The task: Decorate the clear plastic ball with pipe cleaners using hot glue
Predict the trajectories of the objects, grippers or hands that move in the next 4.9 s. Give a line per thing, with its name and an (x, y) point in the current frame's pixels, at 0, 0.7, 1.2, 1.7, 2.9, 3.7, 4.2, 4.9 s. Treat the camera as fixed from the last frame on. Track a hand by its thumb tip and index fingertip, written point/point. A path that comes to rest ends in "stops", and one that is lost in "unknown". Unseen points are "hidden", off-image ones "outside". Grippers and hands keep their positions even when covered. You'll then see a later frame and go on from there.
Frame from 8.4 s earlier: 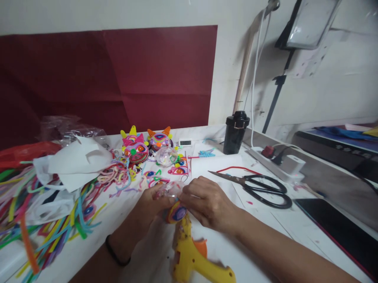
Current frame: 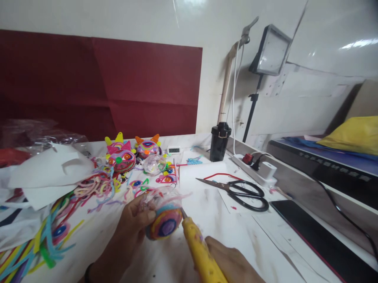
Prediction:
clear plastic ball with colorful rings: (164, 215) (159, 212) (161, 213) (162, 216) (171, 220) (168, 228) (166, 229) (166, 225)
pale pink pipe cleaner: (178, 197) (174, 194) (172, 197) (174, 202) (176, 200) (165, 202) (164, 196) (168, 198)
left hand: (157, 210)/(153, 208) (153, 209)/(147, 206) (155, 211)/(151, 208) (157, 211)/(153, 209) (163, 213)/(168, 201) (169, 215)/(167, 209) (168, 220)/(162, 214) (164, 215)/(154, 214)

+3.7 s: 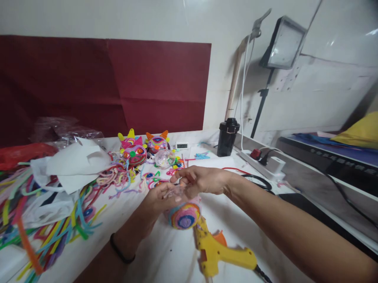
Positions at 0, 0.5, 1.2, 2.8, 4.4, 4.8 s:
clear plastic ball with colorful rings: (183, 208) (182, 210) (181, 208) (179, 197) stops
yellow hot glue gun: (209, 248) (209, 248) (209, 248) hidden hidden (223, 223)
left hand: (184, 197)/(181, 194) (183, 202)/(177, 199) (178, 200)/(169, 198) (175, 191)/(164, 194) (179, 194)/(166, 197) (178, 195)/(166, 196)
right hand: (188, 201)/(172, 188) (183, 207)/(171, 184) (189, 202)/(182, 181) unknown

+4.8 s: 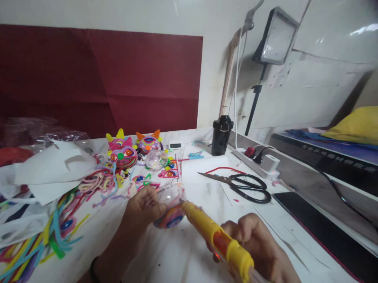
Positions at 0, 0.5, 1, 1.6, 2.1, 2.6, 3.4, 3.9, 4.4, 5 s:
yellow hot glue gun: (215, 237) (217, 237) (219, 229) (221, 224) (218, 223) (222, 222) (233, 226) (204, 262) (199, 259) (203, 261)
pale pink pipe cleaner: hidden hidden hidden hidden hidden hidden (174, 202) (169, 196) (168, 195) (175, 193)
right hand: (247, 276)/(242, 244) (273, 282)/(242, 240) (243, 259)/(246, 231) (245, 250)/(247, 228) (243, 254)/(244, 226) (244, 247)/(249, 226) (259, 260)/(247, 230) (226, 280)/(208, 268) (216, 282)/(204, 267) (178, 196)/(178, 199)

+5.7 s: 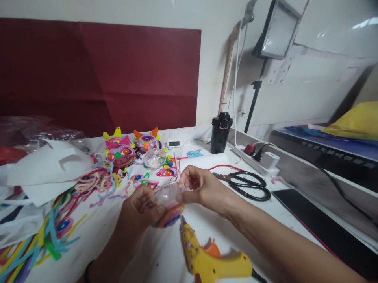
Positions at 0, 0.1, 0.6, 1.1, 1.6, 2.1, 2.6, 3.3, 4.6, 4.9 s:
pale pink pipe cleaner: (180, 189) (178, 183) (172, 185) (172, 185) (169, 186) (157, 189) (160, 191) (160, 194) (158, 189) (158, 188)
left hand: (167, 203)/(150, 208) (167, 204)/(150, 207) (164, 201)/(149, 204) (165, 200)/(153, 204) (160, 192)/(158, 193) (165, 203)/(157, 201) (168, 205)/(159, 203) (169, 210)/(164, 204) unknown
right hand: (176, 202)/(182, 187) (177, 202)/(180, 179) (175, 201)/(173, 190) (175, 200)/(173, 190) (174, 197)/(173, 189) (163, 206)/(159, 196) (175, 213)/(161, 189) (171, 216)/(162, 189) (184, 170)/(188, 176) (170, 176)/(172, 180)

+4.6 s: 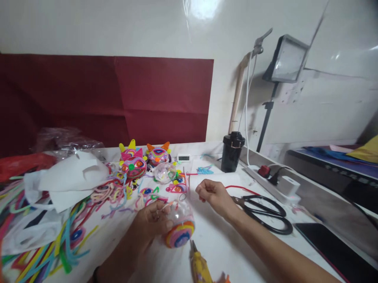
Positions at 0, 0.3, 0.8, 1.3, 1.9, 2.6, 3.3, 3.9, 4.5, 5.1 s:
clear plastic ball with colorful rings: (181, 227) (181, 226) (184, 233) (190, 236) (188, 237) (179, 218) (176, 218) (178, 218) stops
short light blue pipe cleaner: hidden hidden hidden hidden (152, 174) (196, 187) (208, 205) (208, 205) (207, 206) (205, 208)
pale pink pipe cleaner: (171, 207) (171, 205) (170, 216) (173, 226) (171, 219) hidden hidden hidden hidden hidden
right hand: (196, 188)/(200, 195) (181, 193)/(183, 197) (148, 192)/(146, 194) (140, 191)/(137, 187) (145, 166)/(146, 167) (202, 193)/(209, 203) (216, 202)/(215, 206) (216, 203)/(216, 208) (213, 204)/(216, 212) (213, 209)/(206, 211)

